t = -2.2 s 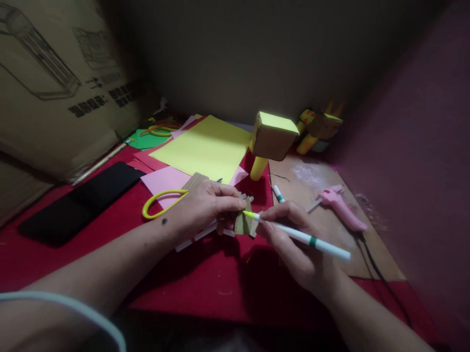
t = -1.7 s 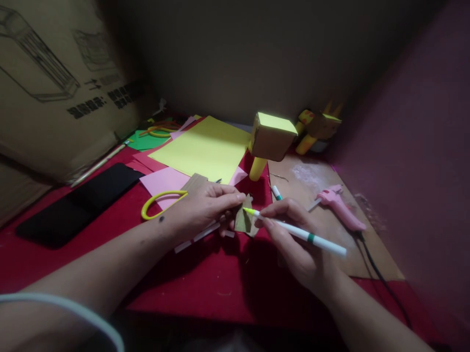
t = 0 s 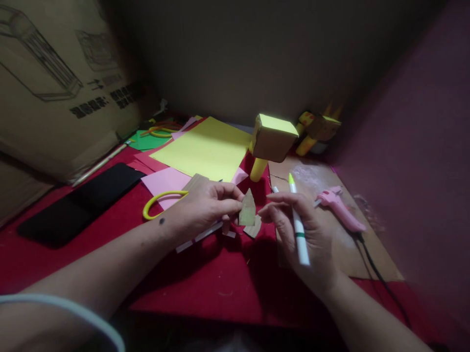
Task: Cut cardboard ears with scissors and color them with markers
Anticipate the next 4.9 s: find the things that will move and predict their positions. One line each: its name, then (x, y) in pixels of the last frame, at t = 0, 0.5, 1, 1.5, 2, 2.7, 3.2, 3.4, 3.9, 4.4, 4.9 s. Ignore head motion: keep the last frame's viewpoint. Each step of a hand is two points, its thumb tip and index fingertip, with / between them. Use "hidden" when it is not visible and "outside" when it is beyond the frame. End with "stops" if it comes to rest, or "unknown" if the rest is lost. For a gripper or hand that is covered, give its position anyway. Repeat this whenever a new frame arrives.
yellow-tipped white marker: (297, 219) (290, 216) (300, 211) (288, 216) (303, 209) (300, 213) (291, 218) (289, 219) (302, 227) (305, 229) (299, 224)
pointed cardboard ear: (248, 209) (253, 218) (262, 208) (256, 219) (253, 240) stops
small white marker cap: (231, 234) (231, 234) (231, 234) hidden hidden (239, 220) (249, 218) (253, 219) hidden hidden hidden
left hand: (245, 208)/(245, 209) (254, 215)/(255, 217) (219, 177)/(217, 175) (258, 217)/(250, 228) (253, 237)/(247, 245) (240, 220)/(235, 225) (253, 219)/(247, 225) (255, 217)/(249, 225) (254, 209)/(246, 214) (212, 203)/(210, 206) (215, 205)/(211, 209)
right hand: (269, 211)/(268, 201) (264, 213)/(267, 205) (274, 207)/(278, 199) (265, 214)/(268, 207) (283, 200)/(284, 195) (290, 199)/(292, 211) (277, 206)/(279, 216) (277, 206)/(279, 218) (296, 216)/(300, 229) (299, 224)/(297, 228) (304, 227)/(298, 228)

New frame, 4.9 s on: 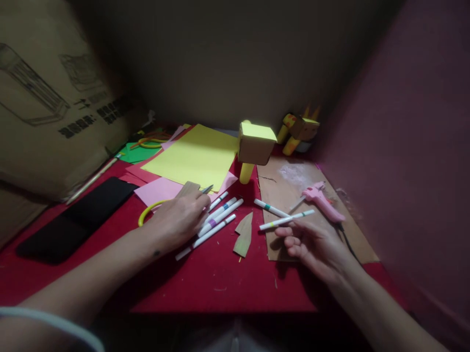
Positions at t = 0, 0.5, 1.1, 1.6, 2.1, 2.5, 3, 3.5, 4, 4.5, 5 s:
yellow-tipped white marker: (286, 220) (282, 231) (285, 227) (288, 231) stops
thick white marker with green collar: (273, 209) (273, 209) (273, 209) (273, 209) (273, 209) (273, 209) (273, 209) (269, 210) (274, 205) (299, 241) (314, 308)
left hand: (207, 210)/(204, 214) (221, 234)/(218, 226) (210, 227)/(208, 223) (213, 228)/(205, 233) (210, 225)/(206, 231) (214, 225)/(207, 230) (208, 232)/(200, 232) (211, 240)/(210, 235) (222, 217)/(224, 200) (247, 242)/(246, 248) (260, 318)/(249, 327)
right hand: (289, 223)/(283, 225) (293, 220)/(291, 220) (272, 229)/(264, 234) (271, 227)/(262, 232) (270, 225)/(262, 232) (272, 222)/(263, 227) (272, 226)/(263, 227) (274, 211)/(266, 211) (270, 206)/(260, 201) (276, 258)/(262, 233) (288, 300)/(278, 320)

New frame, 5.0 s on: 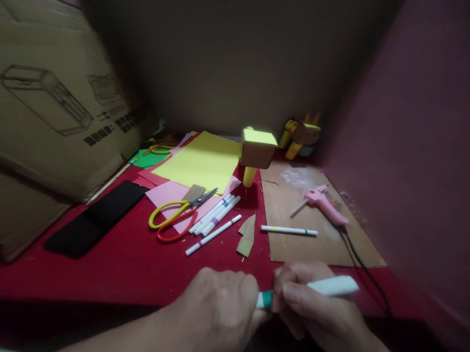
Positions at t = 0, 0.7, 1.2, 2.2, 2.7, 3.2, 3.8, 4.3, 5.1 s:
yellow-tipped white marker: (289, 231) (289, 231) (289, 231) (289, 231) (289, 231) (289, 231) (289, 231) (284, 219) (279, 209)
thick white marker with green collar: (305, 292) (390, 256) (272, 236) (265, 238) (264, 239) (280, 222) (304, 212) (285, 224) (311, 217)
pointed cardboard ear: (246, 242) (246, 242) (246, 242) (246, 242) (243, 245) (247, 239) (251, 218) (255, 199) (254, 214)
wide white marker cap: (259, 301) (223, 311) (223, 239) hidden hidden hidden hidden hidden hidden
left hand: (261, 313)/(251, 322) (237, 313)/(221, 326) (222, 241)/(214, 244) (239, 251)/(238, 249) (239, 254)/(235, 247) (251, 250)/(241, 246) (251, 213)/(261, 225) (254, 196)/(267, 205) (252, 212)/(270, 208)
right hand: (285, 293)/(277, 313) (357, 247)/(353, 266) (257, 236)/(254, 233) (262, 241)/(249, 235) (257, 238)/(248, 235) (259, 229)/(260, 220) (285, 210)/(286, 207) (278, 222)/(272, 220) (287, 200)/(282, 205)

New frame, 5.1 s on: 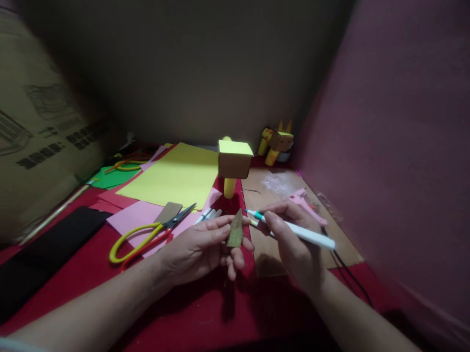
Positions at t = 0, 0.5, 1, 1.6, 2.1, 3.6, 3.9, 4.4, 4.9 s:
yellow-tipped white marker: (257, 226) (267, 263) (244, 276) (238, 246) hidden hidden hidden hidden hidden
thick white marker with green collar: (291, 229) (289, 236) (276, 315) (258, 276) (288, 247) (281, 245) stops
pointed cardboard ear: (236, 231) (238, 233) (235, 226) (220, 212) (235, 233) stops
left hand: (233, 229)/(251, 222) (236, 231)/(252, 220) (236, 225)/(245, 217) (221, 212)/(230, 206) (233, 229)/(250, 229) (235, 232)/(250, 219) (234, 231)/(249, 220) (234, 233)/(248, 226) (233, 232)/(246, 225)
right hand: (266, 214)/(262, 218) (267, 219)/(262, 222) (266, 304)/(249, 293) (245, 257)/(238, 252) (261, 227)/(256, 226) (257, 229)/(254, 226) (257, 229)/(254, 226) (258, 231)/(253, 228) (257, 234)/(254, 232)

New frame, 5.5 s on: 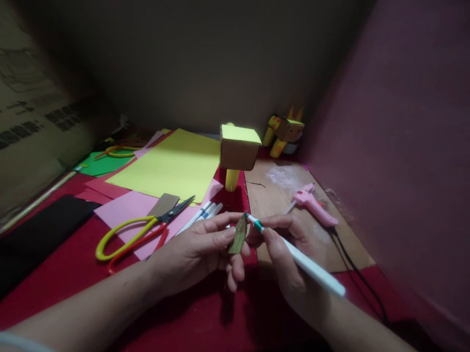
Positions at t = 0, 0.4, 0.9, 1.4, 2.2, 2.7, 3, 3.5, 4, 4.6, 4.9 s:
thick white marker with green collar: (295, 254) (295, 257) (294, 259) (293, 264) (294, 262) (293, 266) (296, 266) (293, 267) stops
left hand: (236, 233)/(253, 225) (238, 232)/(251, 226) (236, 233)/(250, 225) (237, 232)/(253, 218) (238, 230)/(250, 231) (239, 232)/(250, 229) (237, 231)/(249, 230) (238, 232)/(251, 230) (236, 231)/(250, 233) stops
right hand: (267, 231)/(262, 232) (265, 234)/(263, 231) (264, 238)/(260, 235) (264, 242)/(257, 239) (261, 241)/(258, 238) (266, 245)/(261, 241) (265, 244)/(259, 240) (263, 247)/(257, 245) (263, 246)/(259, 247) (262, 247)/(257, 243) (260, 247)/(256, 246)

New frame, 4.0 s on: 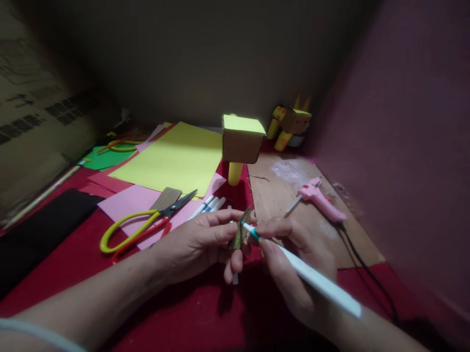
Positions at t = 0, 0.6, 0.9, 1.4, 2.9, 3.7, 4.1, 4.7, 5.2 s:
thick white marker with green collar: (300, 267) (301, 266) (299, 268) (302, 268) (298, 276) (294, 283) (292, 284) (291, 287) (289, 287)
left hand: (238, 226)/(253, 227) (238, 225)/(252, 227) (238, 226)/(252, 230) (239, 224)/(254, 229) (234, 217)/(248, 234) (236, 219)/(245, 241) (235, 218)/(251, 232) stops
right hand: (267, 242)/(262, 243) (265, 243)/(261, 239) (263, 244)/(259, 242) (266, 245)/(260, 243) (261, 253)/(258, 247) (255, 261)/(247, 258) (255, 262)/(246, 263) (256, 271)/(246, 267) (255, 273)/(245, 270)

